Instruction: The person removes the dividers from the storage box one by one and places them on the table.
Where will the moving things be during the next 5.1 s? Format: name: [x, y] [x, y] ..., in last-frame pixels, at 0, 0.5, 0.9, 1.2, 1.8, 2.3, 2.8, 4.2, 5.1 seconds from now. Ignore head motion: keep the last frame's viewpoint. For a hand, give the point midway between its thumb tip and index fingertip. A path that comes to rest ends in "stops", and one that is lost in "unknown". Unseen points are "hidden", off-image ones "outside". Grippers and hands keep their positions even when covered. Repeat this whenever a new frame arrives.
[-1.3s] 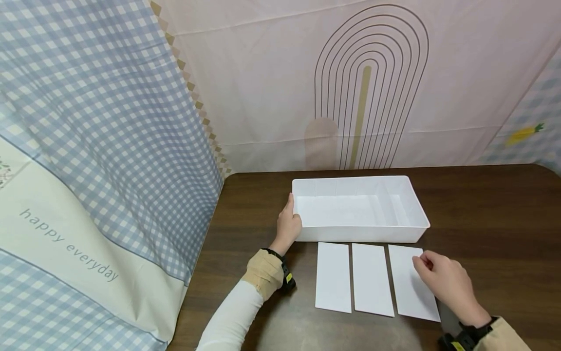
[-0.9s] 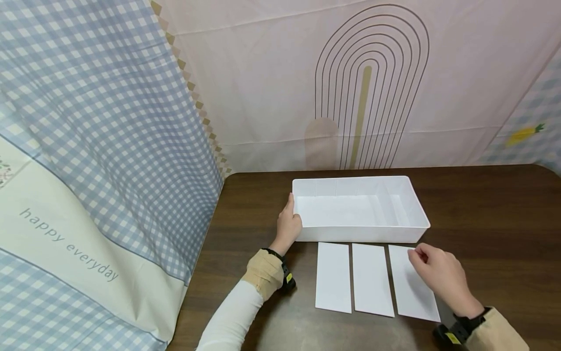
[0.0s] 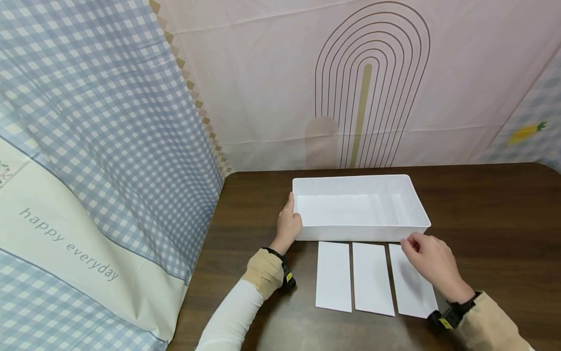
right hand: [408, 246] [407, 239] [405, 233] [404, 231] [402, 224] [399, 219] stops

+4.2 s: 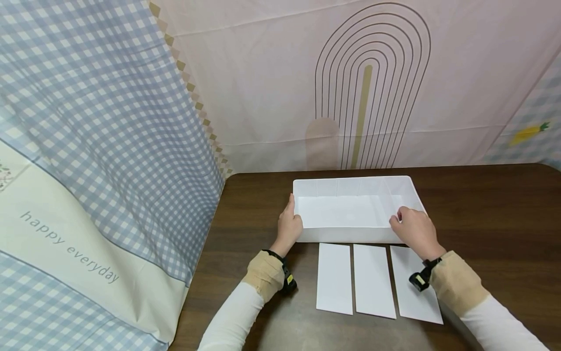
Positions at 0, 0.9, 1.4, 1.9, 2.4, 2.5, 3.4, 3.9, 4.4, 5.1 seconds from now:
white plastic divider: [389, 206] [390, 205] [390, 205] [389, 203] [390, 202] [390, 202] [391, 198] [392, 196] stops
right hand: [398, 220] [398, 220] [399, 219] [401, 218] [402, 217] [402, 216] [404, 212] [405, 210] stops

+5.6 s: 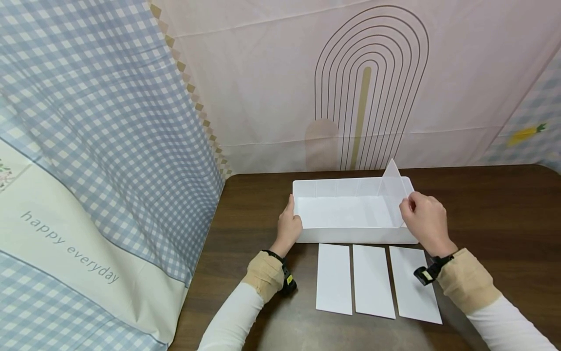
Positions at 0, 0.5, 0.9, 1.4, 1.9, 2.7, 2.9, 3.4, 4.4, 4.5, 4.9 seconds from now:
white plastic divider: [394, 192] [396, 192] [398, 191] [399, 191] [401, 192] [405, 195] [406, 196] [410, 200] [419, 207] [419, 207] [423, 209]
right hand: [409, 206] [411, 206] [413, 205] [414, 205] [417, 207] [422, 211] [424, 212] [426, 216] [435, 224] [436, 225] [442, 227]

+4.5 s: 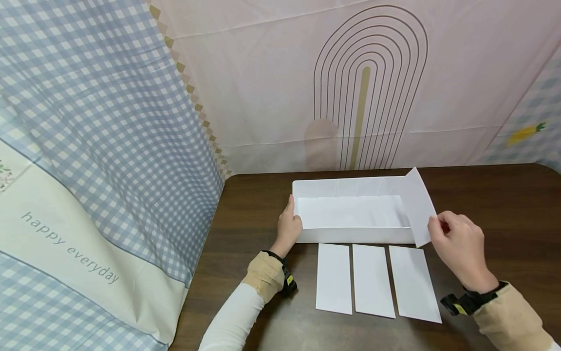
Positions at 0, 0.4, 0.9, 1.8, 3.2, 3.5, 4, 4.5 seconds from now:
white plastic divider: [419, 207] [423, 208] [428, 213] [435, 220] [441, 233] [444, 236] [448, 239] [452, 241]
right hand: [435, 224] [441, 226] [448, 231] [458, 238] [464, 252] [467, 255] [472, 259] [477, 262]

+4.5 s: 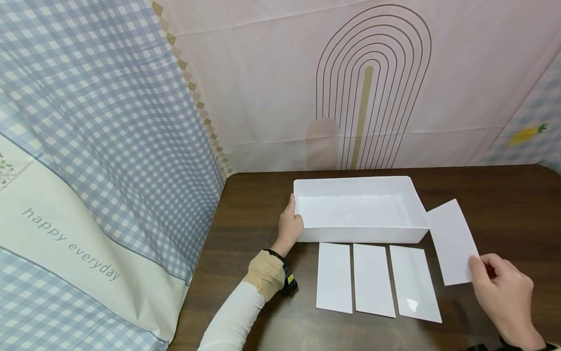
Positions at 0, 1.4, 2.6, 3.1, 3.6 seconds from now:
white plastic divider: [453, 242] [459, 256] [453, 263] stops
right hand: [478, 263] [484, 277] [477, 281] stops

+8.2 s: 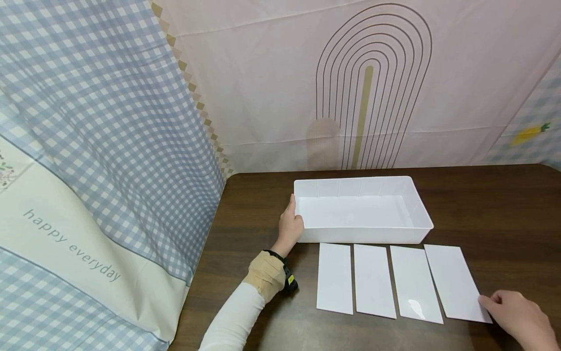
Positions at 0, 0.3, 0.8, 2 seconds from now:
right hand: [488, 308] [484, 298] [467, 283] unknown

